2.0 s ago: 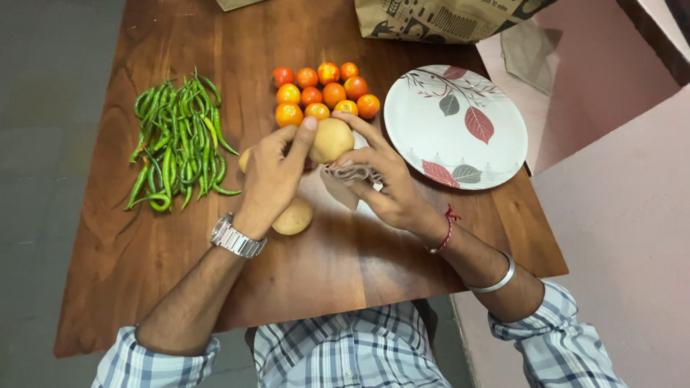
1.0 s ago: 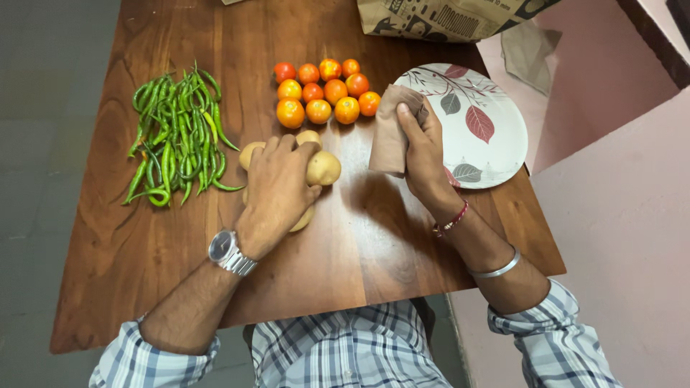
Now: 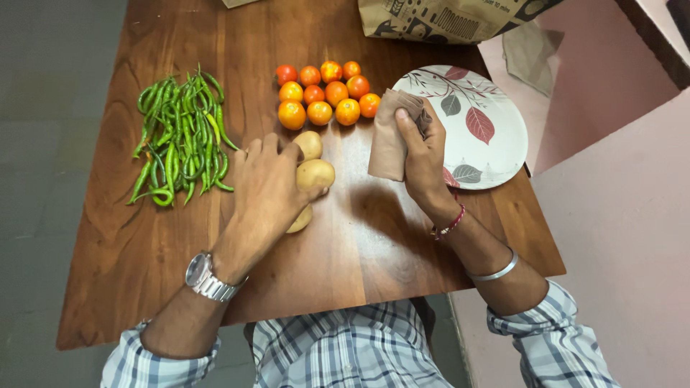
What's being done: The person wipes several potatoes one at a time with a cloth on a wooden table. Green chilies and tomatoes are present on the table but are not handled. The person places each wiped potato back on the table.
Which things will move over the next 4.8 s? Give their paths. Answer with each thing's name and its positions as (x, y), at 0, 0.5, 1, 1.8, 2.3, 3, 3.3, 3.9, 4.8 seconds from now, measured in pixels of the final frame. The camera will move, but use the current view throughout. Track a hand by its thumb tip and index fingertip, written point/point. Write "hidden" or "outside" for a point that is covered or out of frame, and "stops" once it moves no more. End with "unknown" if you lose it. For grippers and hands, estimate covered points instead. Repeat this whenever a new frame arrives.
small oval yellow potato: (293, 214) (295, 216) (354, 235) (353, 134) (349, 143) (346, 147) (348, 153) stops
folded gray-brown cloth: (395, 133) (384, 147) (387, 147) (386, 145) (362, 175) (357, 180) (371, 174) (355, 187) (351, 193)
left hand: (323, 191)/(299, 162) (297, 238)/(295, 200) (356, 252)/(360, 220) (335, 106)/(369, 120) (324, 117)/(364, 130) (325, 127)/(360, 135) (326, 128)/(362, 136) (323, 129)/(358, 141) (318, 127)/(356, 144)
right hand: (400, 112)/(392, 102) (380, 130)/(380, 122) (384, 135)/(387, 122) (376, 142)/(377, 121) (355, 176)/(356, 153) (348, 184)/(349, 159) (358, 171)/(360, 150) (346, 192)/(344, 166) (353, 196)/(339, 170)

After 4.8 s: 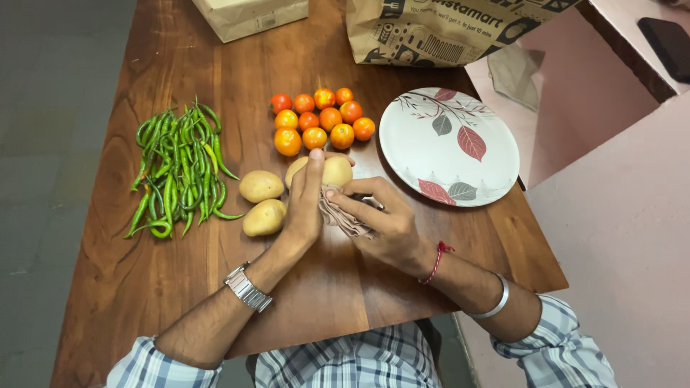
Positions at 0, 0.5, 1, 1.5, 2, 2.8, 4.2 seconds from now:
folded gray-brown cloth: (345, 214) (371, 179) (351, 208) (363, 195) (356, 210) (369, 184) (352, 207)
left hand: (310, 151)/(348, 166) (314, 152)/(346, 165) (315, 151)/(349, 164) (313, 152)/(347, 166) (316, 150)/(343, 162) (316, 150)/(346, 162) (296, 146)/(336, 150)
right hand: (347, 217)/(332, 192) (360, 178)/(361, 157) (344, 207)/(338, 187) (354, 194)/(354, 172) (344, 207)/(341, 186) (356, 183)/(361, 161) (341, 205)/(342, 186)

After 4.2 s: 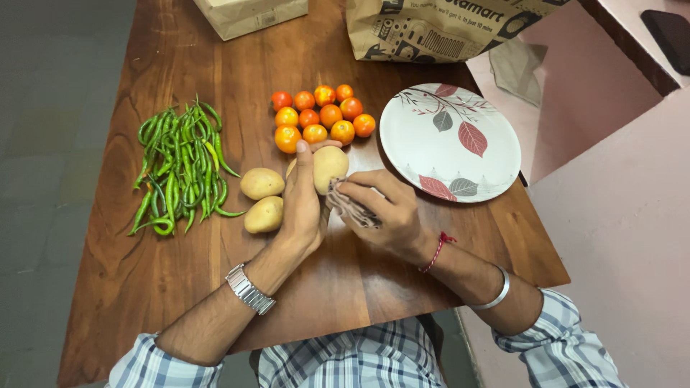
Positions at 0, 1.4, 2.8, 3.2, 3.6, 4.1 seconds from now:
small oval yellow potato: (329, 169) (338, 180) (328, 180) (332, 183) (326, 178) (332, 185)
folded gray-brown cloth: (351, 206) (362, 200) (349, 214) (365, 189) (340, 221) (368, 185)
left hand: (295, 146)/(335, 149) (311, 149)/(351, 164) (296, 148)/(340, 165) (312, 154)/(341, 164) (298, 150)/(336, 165) (298, 151)/(341, 168)
right hand: (341, 204)/(342, 185) (353, 204)/(350, 177) (341, 217)/(340, 194) (354, 190)/(356, 167) (333, 226)/(326, 203) (357, 181)/(358, 159)

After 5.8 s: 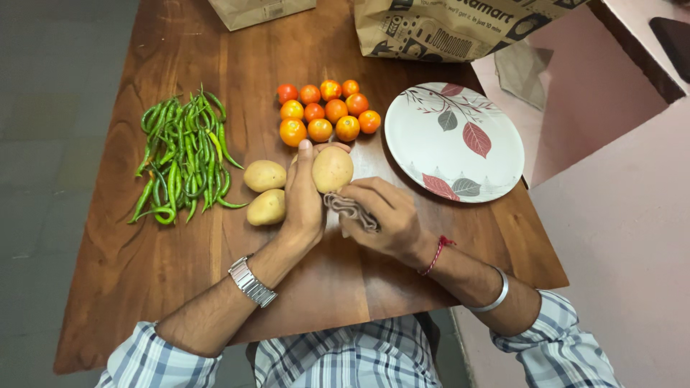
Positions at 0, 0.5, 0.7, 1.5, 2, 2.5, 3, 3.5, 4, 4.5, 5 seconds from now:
small oval yellow potato: (332, 170) (339, 173) (332, 168) (343, 181) (336, 166) (339, 176) (334, 171) stops
folded gray-brown cloth: (350, 211) (376, 177) (365, 197) (380, 190) (356, 213) (372, 192) (357, 204) (372, 194) (347, 214) (366, 203) (351, 215)
left hand: (301, 142)/(342, 153) (309, 145)/(350, 150) (302, 142)/(342, 145) (310, 152)/(353, 165) (328, 148)/(348, 155) (313, 145)/(348, 158) (302, 143)/(349, 155) (322, 146)/(351, 159) (302, 144)/(336, 151) (317, 144)/(345, 161) (309, 143)/(340, 159)
right hand: (345, 212)/(344, 189) (368, 173)/(371, 154) (356, 194)/(358, 174) (368, 179)/(378, 163) (344, 214)/(348, 193) (361, 188)/(369, 166) (349, 207)/(347, 182) (360, 190)/(366, 169) (341, 219)/(336, 196) (353, 202)/(358, 181) (341, 216)/(340, 197)

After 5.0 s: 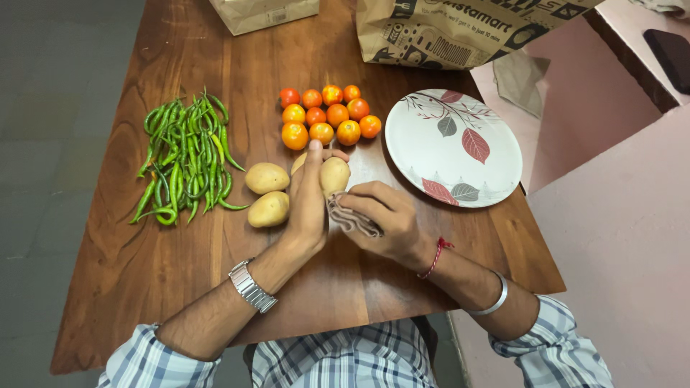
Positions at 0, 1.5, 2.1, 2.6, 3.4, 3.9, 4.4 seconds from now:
small oval yellow potato: (334, 176) (338, 174) (336, 177) (334, 175) (333, 173) (353, 175) (343, 176)
folded gray-brown cloth: (353, 217) (353, 216) (374, 190) (357, 211) (344, 220) (365, 216) (376, 192)
left hand: (312, 145)/(342, 162) (307, 144)/(351, 160) (306, 146)/(353, 159) (297, 144)/(347, 158) (302, 146)/(341, 153) (341, 159)/(374, 175) (308, 154)/(349, 162)
right hand: (342, 218)/(342, 198) (343, 218)/(341, 197) (361, 188)/(367, 166) (346, 212)/(347, 190) (336, 222)/(332, 200) (351, 214)/(357, 192) (364, 190)/(372, 170)

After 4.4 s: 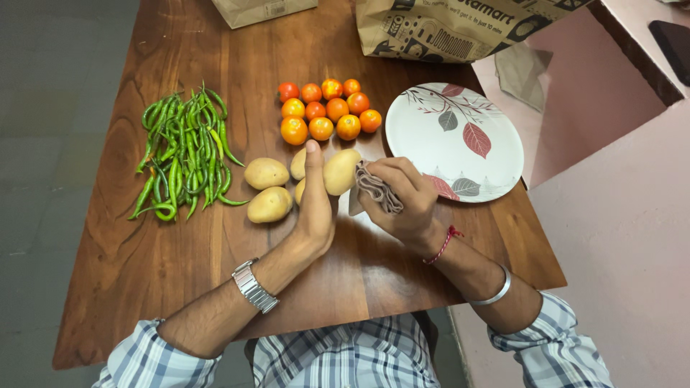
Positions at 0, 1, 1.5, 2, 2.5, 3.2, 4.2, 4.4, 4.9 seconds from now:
small oval yellow potato: (342, 172) (319, 150) (329, 226) (324, 226) stops
oblong yellow potato: (270, 205) (270, 205) (270, 205) (270, 205) (270, 205) (271, 202) (354, 130) (358, 149) (346, 162)
folded gray-brown cloth: (375, 189) (389, 170) (396, 164) (394, 165) (392, 168) (392, 170) (392, 169) (389, 169) (377, 175)
left hand: (307, 150)/(348, 158) (339, 168)/(322, 122) (333, 244)/(333, 211) (332, 245)/(327, 220) (328, 249)/(317, 221) (279, 222)/(264, 188) (330, 112)/(358, 124) (332, 126)/(363, 144) (320, 141)/(347, 147)
right hand: (364, 186)/(371, 166) (379, 163)/(387, 148) (385, 157)/(395, 144) (382, 158)/(392, 144) (382, 158)/(390, 145) (381, 163)/(389, 147) (383, 163)/(389, 145) (378, 163)/(383, 143) (361, 172)/(371, 150)

